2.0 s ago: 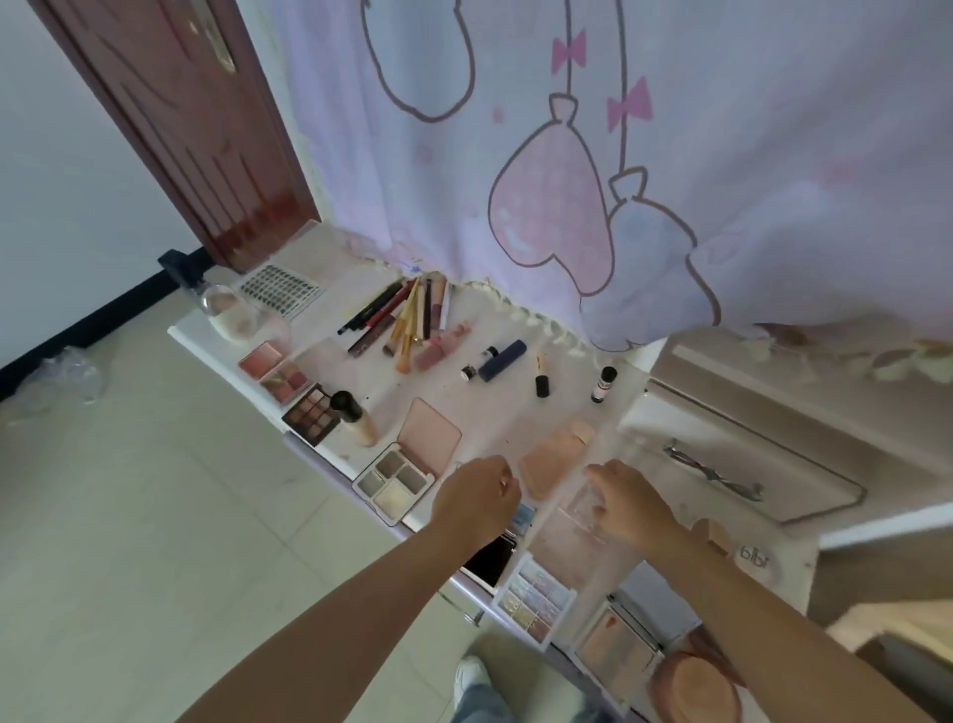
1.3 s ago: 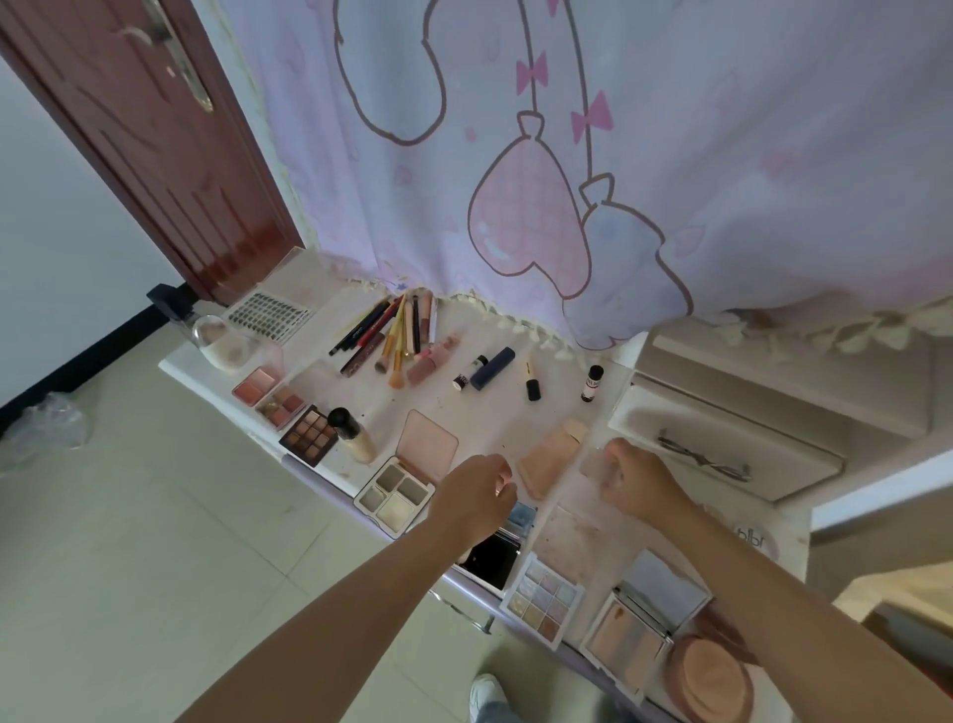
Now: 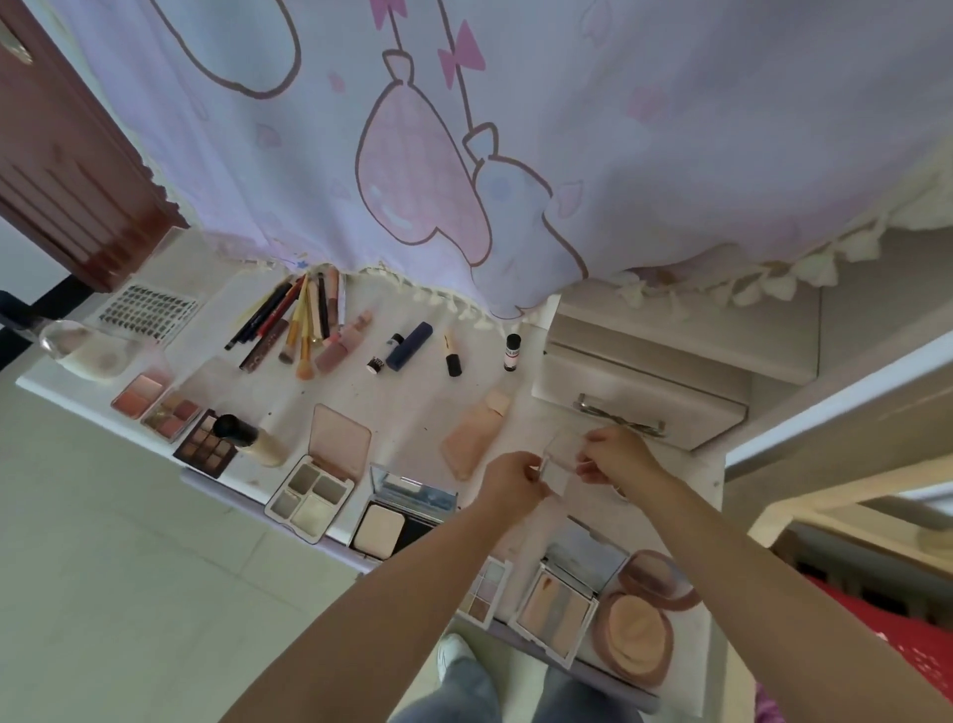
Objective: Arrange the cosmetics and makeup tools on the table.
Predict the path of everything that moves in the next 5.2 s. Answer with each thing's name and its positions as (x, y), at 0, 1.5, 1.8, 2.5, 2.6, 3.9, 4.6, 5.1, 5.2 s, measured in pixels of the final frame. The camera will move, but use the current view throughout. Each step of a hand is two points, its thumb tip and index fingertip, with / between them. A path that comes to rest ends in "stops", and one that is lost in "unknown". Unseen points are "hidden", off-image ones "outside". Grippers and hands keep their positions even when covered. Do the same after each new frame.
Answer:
large peach cosmetic tube: (474, 435) (483, 418) (495, 417) (474, 385) (474, 383) (497, 439) (474, 453) stops
left hand: (545, 489)/(540, 462) (477, 445)/(458, 423) (483, 450)/(465, 414) (474, 412)/(455, 427) (473, 403)/(463, 407) (492, 424)/(501, 416) (461, 450)/(457, 452) (450, 435)/(445, 427) (442, 418)/(435, 412)
right hand: (585, 452)/(580, 442) (533, 429)/(517, 444) (522, 399)/(515, 398) (505, 363)/(479, 369) (521, 374)/(491, 360) (544, 429)/(537, 412) (508, 428)/(494, 421) (509, 425)/(498, 413) (506, 417)/(497, 408)

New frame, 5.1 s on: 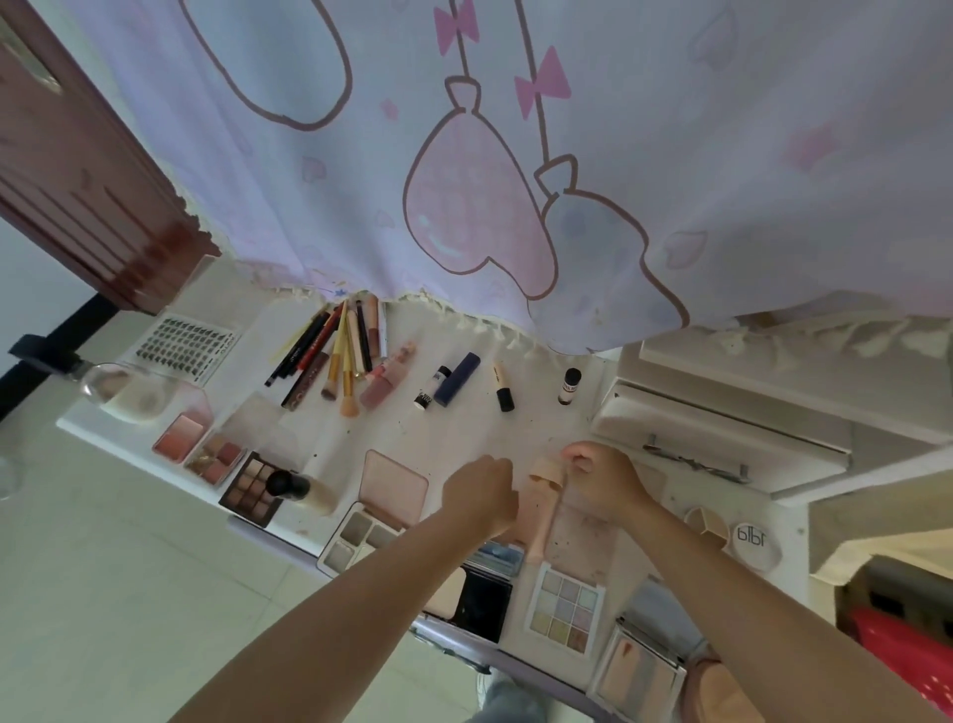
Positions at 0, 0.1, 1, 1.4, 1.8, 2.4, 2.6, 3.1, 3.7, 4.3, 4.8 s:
beige concealer with black cap: (502, 389) (502, 389) (502, 389) (513, 395) (523, 304) (481, 68) (474, 49) (500, 54) (437, 52) (469, 223) (521, 364)
left hand: (511, 481)/(503, 469) (505, 466)/(495, 457) (411, 352)/(413, 308) (417, 367)/(445, 323) (487, 289)/(512, 274) outside/(436, 62) (440, 42)/(418, 62) (458, 66)/(477, 59) (395, 32)/(420, 25) (435, 221)/(452, 215) (428, 357)/(458, 332)
right hand: (573, 468)/(558, 453) (572, 462)/(559, 449) (481, 394)/(501, 362) (497, 386)/(503, 382) (541, 266)/(524, 312) outside/(475, 81) outside outside (431, 18)/outside (469, 235)/(441, 192) (512, 361)/(509, 357)

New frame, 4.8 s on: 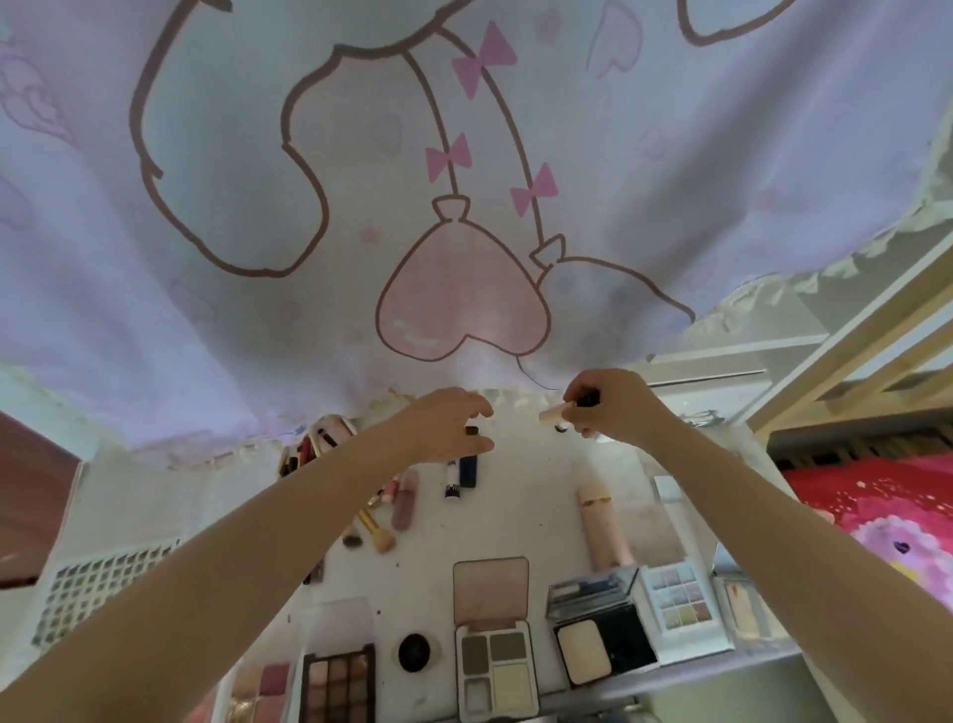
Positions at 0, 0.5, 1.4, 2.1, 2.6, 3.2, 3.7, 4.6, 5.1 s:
beige concealer with black cap: (567, 408) (580, 449) stops
navy blue lipstick: (469, 462) (469, 462) (469, 462) (501, 450) (534, 431) (500, 462) (507, 441) (524, 431) (532, 426)
left hand: (493, 440)/(494, 408) (441, 497)/(432, 487) (427, 477)/(419, 474) (488, 467)/(475, 470) (465, 459)/(466, 454) (498, 472)/(493, 472) (504, 439)/(484, 445) (534, 422)/(533, 414) (496, 420)/(488, 392)
right hand: (568, 409)/(561, 407) (597, 454)/(591, 460) (484, 443)/(451, 420) (513, 452)/(511, 449) (541, 440)/(526, 422) (527, 462)/(504, 446) (528, 491)/(526, 458) (529, 523)/(527, 470) (521, 518)/(523, 475)

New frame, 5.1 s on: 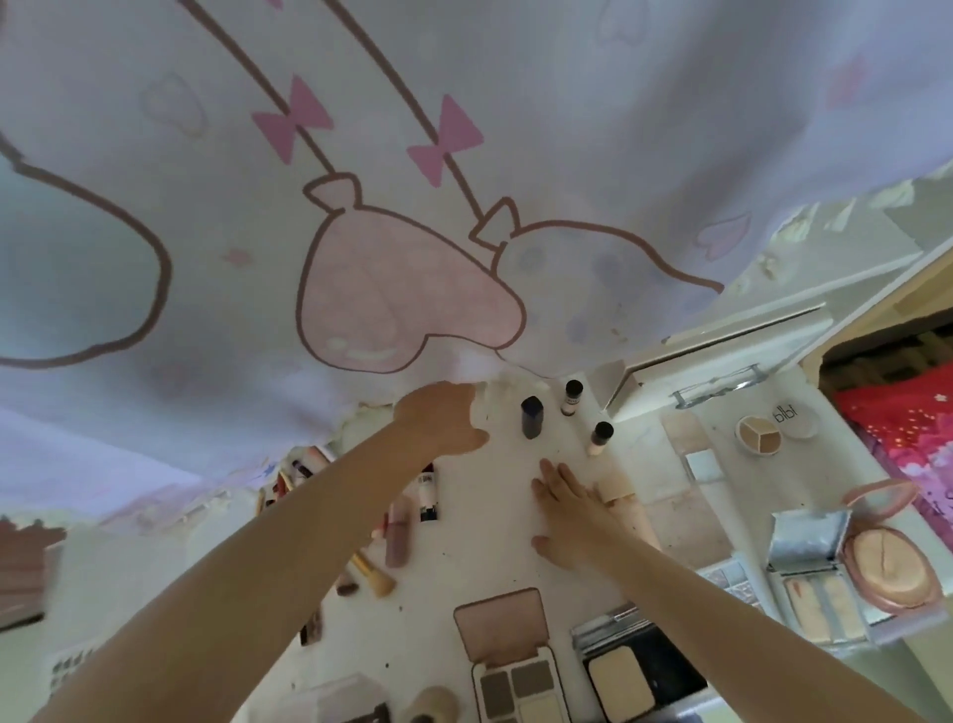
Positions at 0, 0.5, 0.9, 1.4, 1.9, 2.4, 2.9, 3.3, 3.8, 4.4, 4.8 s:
white lip tint tube with black cap: (427, 492) (417, 503) (414, 516) (417, 548) (411, 602) (415, 555) (428, 503) (452, 526) (500, 465) (539, 454) (540, 456)
left hand: (484, 429)/(471, 390) (391, 526)/(385, 525) (441, 509)/(441, 495) (464, 505)/(445, 498) (443, 522)/(434, 525) (431, 481)/(422, 482) (423, 462)/(421, 436) (475, 510)/(442, 508) (505, 479)/(504, 469) (544, 468)/(540, 472) (502, 479)/(500, 462)
right hand: (532, 530)/(530, 474) (454, 480)/(424, 470) (444, 483)/(462, 500) (454, 430)/(465, 472) (477, 505)/(453, 513) (483, 499)/(449, 487) (464, 469)/(430, 434) (479, 500)/(449, 479) (575, 577)/(543, 499) (580, 566)/(545, 499) (582, 575)/(545, 500)

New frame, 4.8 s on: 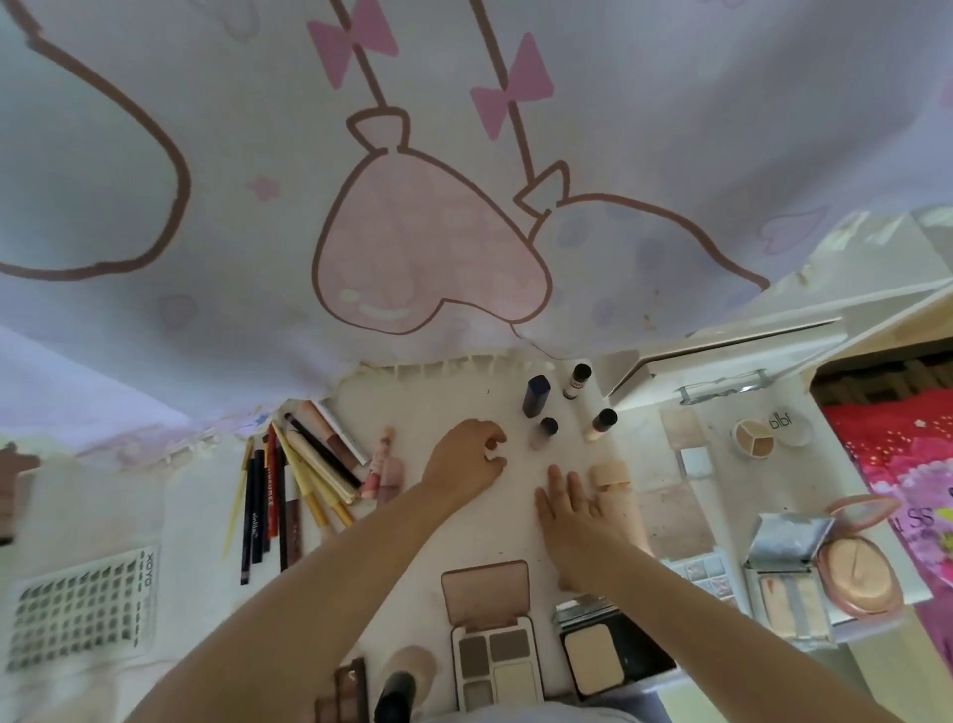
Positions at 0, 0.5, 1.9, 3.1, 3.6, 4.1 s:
dusty pink lip gloss: (390, 480) hidden (487, 432) (478, 437) (472, 433) (467, 437)
left hand: (500, 454)/(498, 437) (393, 501)/(382, 449) (459, 462)/(469, 481) (449, 464)/(450, 469) (454, 456)/(429, 464) (443, 459)/(436, 458)
right hand: (567, 554)/(539, 479) (574, 553)/(537, 481) (481, 435)/(503, 472) (493, 429)/(483, 429) (489, 449)/(466, 426) (498, 450)/(463, 454)

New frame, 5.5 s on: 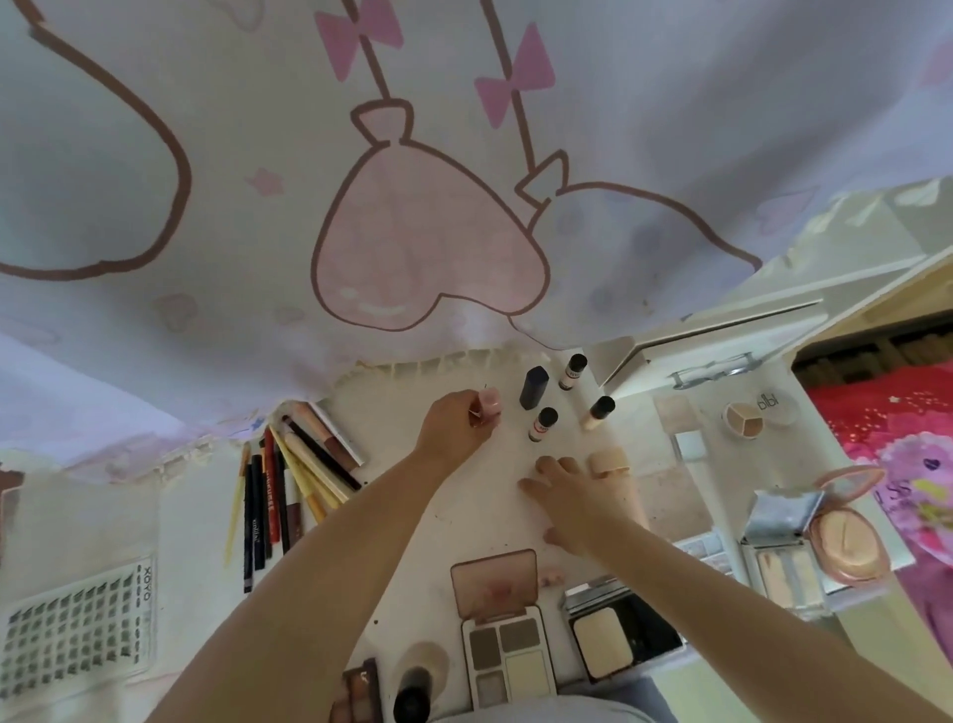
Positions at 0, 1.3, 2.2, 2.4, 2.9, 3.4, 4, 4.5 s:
slim light pink lip balm: hidden (555, 490) (471, 451) (530, 462) (501, 470) (498, 450) (509, 438) (509, 438)
left hand: (497, 415)/(484, 415) (518, 477)/(518, 439) (448, 446)/(454, 471) (485, 467)/(495, 485) (485, 476)/(489, 458) (498, 455)/(494, 448) (473, 470)/(473, 439) (349, 445)/(362, 423)
right hand: (540, 531)/(516, 475) (572, 467)/(565, 477) (639, 393)/(628, 415) (581, 416)/(576, 437) (542, 467)/(527, 435) (545, 520)/(529, 476) (538, 526)/(530, 475) (462, 503)/(462, 495)

